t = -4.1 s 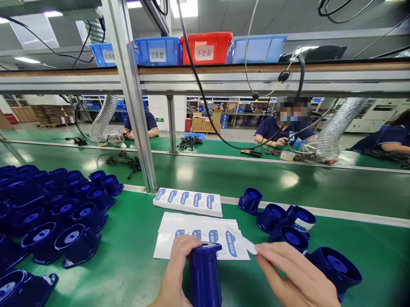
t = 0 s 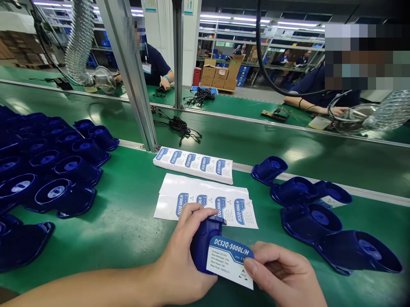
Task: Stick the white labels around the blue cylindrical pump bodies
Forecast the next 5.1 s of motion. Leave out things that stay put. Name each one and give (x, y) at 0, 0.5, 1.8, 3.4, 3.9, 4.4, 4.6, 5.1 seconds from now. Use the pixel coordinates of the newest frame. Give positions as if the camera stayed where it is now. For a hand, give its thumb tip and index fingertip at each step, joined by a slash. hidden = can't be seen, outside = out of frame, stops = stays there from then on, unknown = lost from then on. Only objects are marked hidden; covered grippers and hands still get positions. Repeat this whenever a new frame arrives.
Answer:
blue cylindrical pump body: (204, 245) (204, 245) (204, 247) (204, 247) (205, 247) (214, 245) (217, 245) (224, 251)
left hand: (216, 265)/(218, 214) (216, 267)/(218, 214) (214, 268)/(218, 214) (215, 268)/(217, 214) (214, 268)/(219, 217) (224, 271)/(215, 221) (230, 274)/(212, 221) (241, 288)/(214, 223)

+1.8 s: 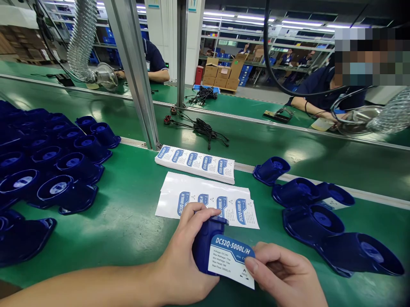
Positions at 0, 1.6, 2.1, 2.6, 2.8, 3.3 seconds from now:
blue cylindrical pump body: (206, 246) (206, 246) (207, 246) (216, 244) (219, 244) (227, 251)
left hand: (216, 267)/(221, 213) (216, 267)/(220, 214) (216, 267)/(222, 217) (226, 270)/(217, 220) (231, 274)/(214, 220) (243, 287)/(217, 223)

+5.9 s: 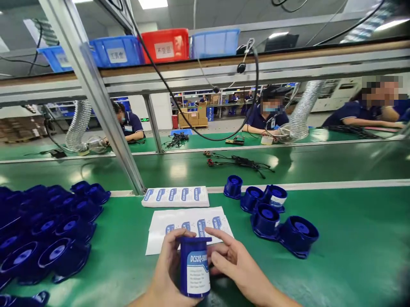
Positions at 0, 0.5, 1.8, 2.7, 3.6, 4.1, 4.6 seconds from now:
blue cylindrical pump body: (195, 266) (197, 279) (197, 271) (197, 279) (202, 274) (200, 271) (197, 269)
white and blue product label: (198, 272) (203, 292) (199, 279) (200, 287) (205, 280) (203, 279) (197, 276)
left hand: (207, 301)/(186, 236) (206, 303)/(204, 255) outside/(191, 242) (204, 299)/(197, 247) (196, 295)/(202, 245) (185, 266)/(196, 239) (189, 257)/(194, 245)
right hand: (212, 255)/(203, 231) (203, 282)/(197, 245) outside/(204, 232) (212, 302)/(199, 245) outside/(205, 236) (205, 302)/(203, 233) (212, 287)/(201, 235)

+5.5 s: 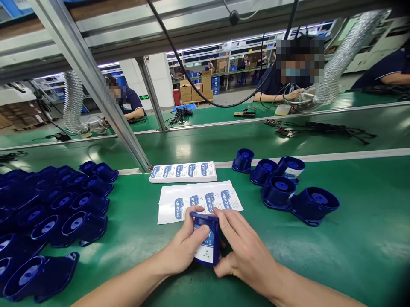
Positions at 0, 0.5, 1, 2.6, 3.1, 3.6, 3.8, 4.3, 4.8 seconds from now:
blue cylindrical pump body: (206, 239) (205, 235) (207, 229) hidden (213, 213) (210, 217) (212, 219) (208, 239) (201, 240)
white and blue product label: (204, 243) (202, 238) (204, 235) hidden (209, 216) (207, 220) (209, 225) (207, 246) (200, 247)
left hand: (208, 224)/(203, 211) (215, 234)/(199, 203) (191, 221)/(197, 209) unknown
right hand: (211, 256)/(211, 209) (218, 251)/(209, 206) (212, 240)/(213, 207) unknown

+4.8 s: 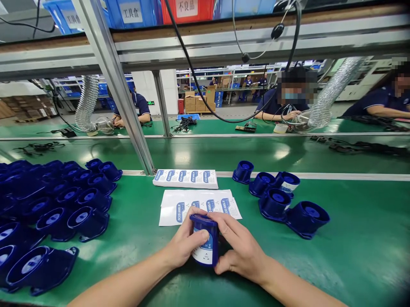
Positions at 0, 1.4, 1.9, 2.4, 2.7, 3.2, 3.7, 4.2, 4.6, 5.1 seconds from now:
blue cylindrical pump body: (205, 240) (210, 229) (209, 232) (208, 231) (209, 233) (213, 234) stops
white and blue product label: (203, 246) (210, 234) (209, 238) (208, 236) (207, 238) (212, 239) stops
left hand: (205, 234)/(206, 218) (226, 265)/(204, 207) (222, 258)/(204, 212) (221, 260)/(201, 211) (222, 261)/(201, 213) (225, 262)/(205, 208) (225, 262)/(210, 217) (225, 270)/(207, 213) (223, 266)/(207, 213) (223, 265)/(208, 214)
right hand: (210, 278)/(209, 215) (214, 245)/(221, 209) (220, 237)/(213, 228) (226, 237)/(216, 222) (228, 252)/(216, 237) (226, 271)/(219, 274) (223, 243)/(209, 246) (219, 257)/(220, 249) (226, 250)/(214, 252) (223, 250)/(212, 258)

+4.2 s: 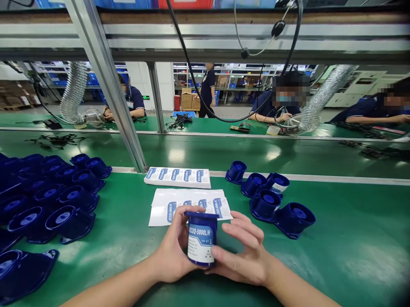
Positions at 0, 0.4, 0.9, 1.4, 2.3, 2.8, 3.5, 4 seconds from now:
blue cylindrical pump body: (202, 240) (202, 239) (203, 238) (201, 237) (204, 238) (203, 242) (199, 239) (195, 221)
white and blue product label: (201, 243) (199, 244) (201, 244) (200, 243) (206, 244) (206, 249) (205, 247) (196, 226)
left hand: (214, 273)/(198, 214) (212, 269)/(198, 214) (212, 267)/(199, 215) (211, 267)/(195, 215) (210, 258)/(200, 215) (206, 255)/(206, 217) (201, 249)/(209, 218) (206, 242)/(189, 198)
right hand: (209, 259)/(209, 251) (216, 251)/(204, 255) (213, 251)/(201, 261) (211, 248)/(211, 232) (217, 230)/(206, 207) (213, 234)/(202, 215) (199, 243)/(198, 216) (201, 264)/(210, 202)

